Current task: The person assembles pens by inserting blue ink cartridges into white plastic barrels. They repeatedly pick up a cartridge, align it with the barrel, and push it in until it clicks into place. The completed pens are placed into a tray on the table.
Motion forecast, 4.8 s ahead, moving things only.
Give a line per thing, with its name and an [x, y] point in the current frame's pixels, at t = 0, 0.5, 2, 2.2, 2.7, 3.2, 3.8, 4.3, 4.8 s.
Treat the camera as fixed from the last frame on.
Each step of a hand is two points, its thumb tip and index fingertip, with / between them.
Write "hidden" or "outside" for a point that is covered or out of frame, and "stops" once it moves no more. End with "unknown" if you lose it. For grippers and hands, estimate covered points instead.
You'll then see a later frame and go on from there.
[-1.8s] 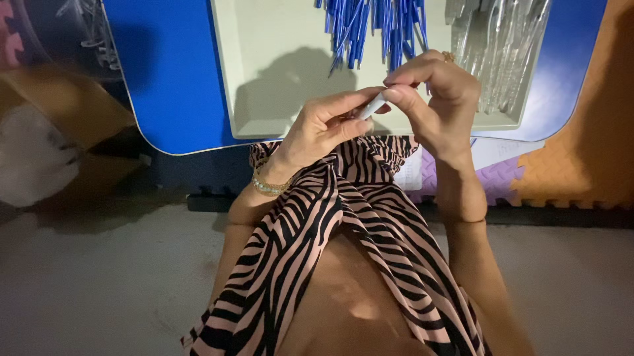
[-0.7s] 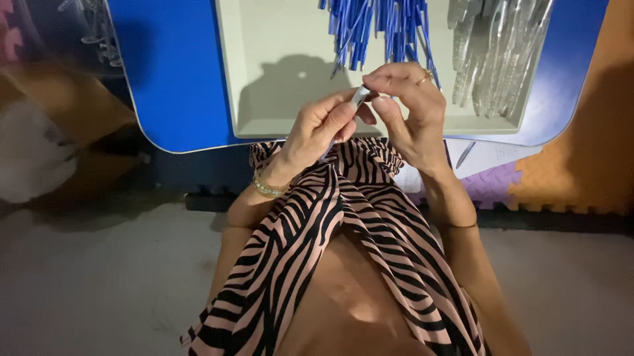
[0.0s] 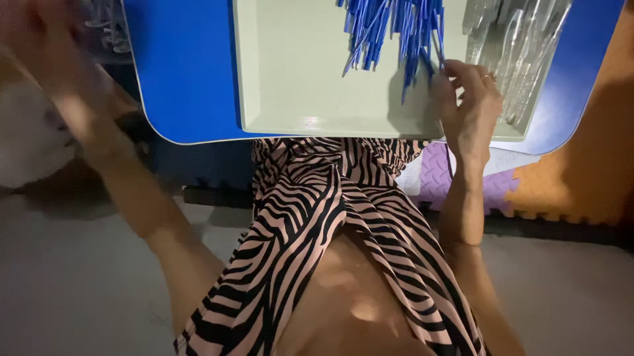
thin blue ink cartridge: hidden hidden [247, 37] [255, 34] [292, 43] [298, 48] [315, 58] [305, 43] [306, 43]
small metal spring: hidden hidden hidden hidden [349, 72] [348, 75] [348, 87] [341, 71] [341, 68]
white and clear pen barrel: hidden hidden hidden hidden hidden hidden hidden [453, 31] [378, 88]
right hand: [444, 78]/[446, 63] [415, 69]/[422, 63] [340, 14]/outside [333, 43]/[334, 42] [357, 76]/[355, 73] [356, 82]/[355, 77] [471, 15]/outside [453, 36]/[459, 33] [375, 96]/[383, 77]

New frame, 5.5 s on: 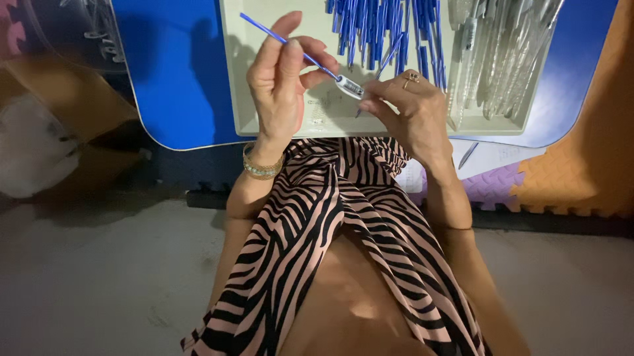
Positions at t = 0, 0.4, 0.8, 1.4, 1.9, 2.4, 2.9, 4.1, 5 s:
thin blue ink cartridge: [293, 47] [316, 40] hidden hidden hidden hidden hidden hidden hidden
white and clear pen barrel: [363, 95] [348, 85] [310, 73] [308, 77] [321, 82] [323, 89] [327, 85] [355, 92] [364, 113]
blue plastic pen plunger: hidden hidden hidden hidden hidden hidden [401, 47] [394, 66] [410, 79]
left hand: [296, 48]/[301, 18] [330, 65]/[338, 33] [304, 63]/[310, 36] [318, 72]/[313, 38] [325, 71]/[337, 42] [324, 68]/[339, 45] [339, 77]/[346, 48] [363, 93]/[373, 66] [364, 109]/[384, 87]
right hand: [360, 104]/[366, 88] [343, 100]/[349, 83] [352, 93]/[352, 75] [400, 23]/outside [401, 23]/[397, 7] [397, 40]/[397, 33] [403, 55]/[401, 48] [395, 70]/[396, 67] [409, 85]/[401, 70]

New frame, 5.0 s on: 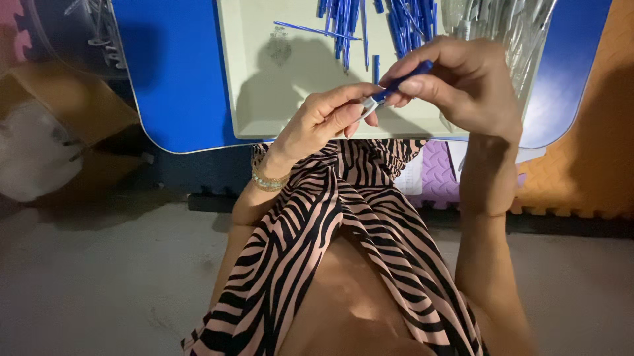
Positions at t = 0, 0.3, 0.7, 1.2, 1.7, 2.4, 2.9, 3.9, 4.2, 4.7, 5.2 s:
blue plastic pen plunger: [402, 81] [393, 79] [391, 84] [392, 85] [406, 70] [417, 66] [413, 72] [395, 85] [395, 81] [383, 86] [388, 84]
right hand: [401, 87]/[393, 72] [399, 71]/[390, 56] [395, 74]/[400, 60] [392, 78]/[405, 64] [407, 56]/[428, 49] [436, 47]/[446, 39] [430, 53]/[437, 41] [399, 71]/[418, 61] [405, 68]/[417, 57] [389, 87]/[386, 74] [394, 76]/[390, 71]

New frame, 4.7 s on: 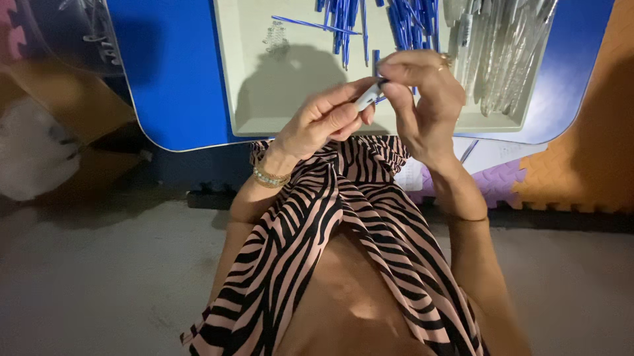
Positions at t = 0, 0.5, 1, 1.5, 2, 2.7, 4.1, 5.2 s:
white and clear pen barrel: [355, 109] [354, 116] [361, 107] [370, 103] [367, 102] [366, 96] [357, 115] [351, 111]
blue plastic pen plunger: [382, 82] [388, 80] [396, 70] [401, 71] [406, 62] [403, 55] [387, 77] [380, 74]
left hand: [354, 109]/[375, 80] [357, 101]/[383, 95] [363, 97]/[387, 91] [370, 93]/[390, 90] [375, 87]/[395, 88] [366, 88]/[382, 88] [359, 108]/[382, 73] [352, 94]/[377, 75]
right hand: [388, 82]/[386, 70] [394, 72]/[390, 66] [395, 66]/[406, 59] [402, 70]/[406, 68] [415, 57]/[402, 49] [409, 62]/[403, 53] [389, 69]/[394, 58] [385, 68]/[378, 68]

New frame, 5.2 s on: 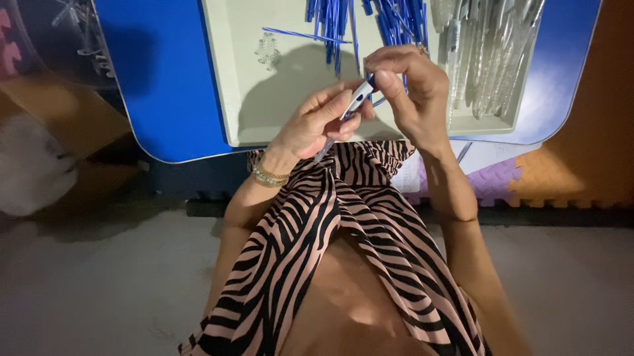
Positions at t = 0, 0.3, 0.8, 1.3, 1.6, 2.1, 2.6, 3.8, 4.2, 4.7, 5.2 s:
blue plastic pen plunger: [372, 80] [374, 79] [414, 59] [414, 71] [412, 84] [407, 84] [393, 84] [382, 99] [386, 100] [385, 101] [374, 99]
left hand: [346, 101]/[370, 81] [348, 104]/[371, 82] [346, 111]/[369, 92] [348, 111]/[367, 92] [356, 113]/[377, 89] [355, 117]/[377, 92] [355, 119]/[374, 89] [351, 120]/[373, 98] [350, 119]/[373, 98] [353, 120]/[377, 98] [350, 113]/[369, 98]
right hand: [377, 75]/[370, 74] [373, 76]/[369, 73] [443, 40]/[430, 37] [446, 49]/[438, 48] [446, 68]/[442, 62] [435, 63]/[437, 55] [398, 77]/[410, 57] [385, 91]/[405, 76] [392, 91]/[402, 76] [379, 96]/[399, 82] [381, 114]/[373, 94]

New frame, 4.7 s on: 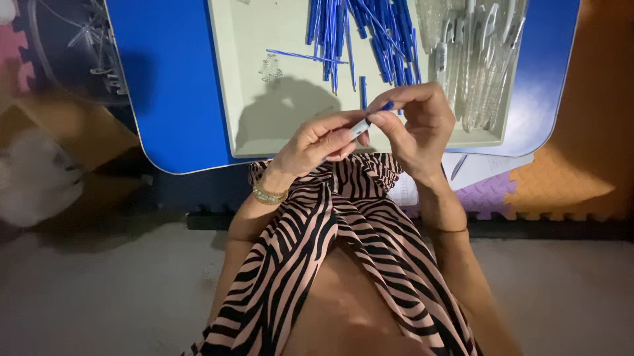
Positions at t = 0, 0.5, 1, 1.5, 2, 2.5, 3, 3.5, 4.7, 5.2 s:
white and clear pen barrel: [347, 138] [345, 132] [339, 133] [347, 129] [343, 126] [346, 123] [348, 125] [348, 122] [333, 116] [333, 125]
blue plastic pen plunger: [377, 114] [368, 112] [364, 93] [375, 84] [372, 87] [374, 88] [376, 90] [373, 88] [350, 68] [355, 86]
left hand: [349, 132]/[370, 112] [346, 126]/[363, 112] [349, 109]/[367, 91] [351, 108]/[370, 96] [346, 108]/[369, 106] [350, 105]/[370, 95] [353, 110]/[374, 103] [354, 119]/[366, 126] [332, 102]/[354, 98] [333, 115]/[348, 120]
right hand: [372, 109]/[389, 97] [374, 125]/[366, 107] [379, 104]/[364, 91] [386, 83]/[376, 74] [377, 81]/[372, 77] [382, 95]/[369, 85] [384, 81]/[379, 80] [384, 87]/[378, 87] [382, 85]/[380, 62] [369, 90]/[360, 85]

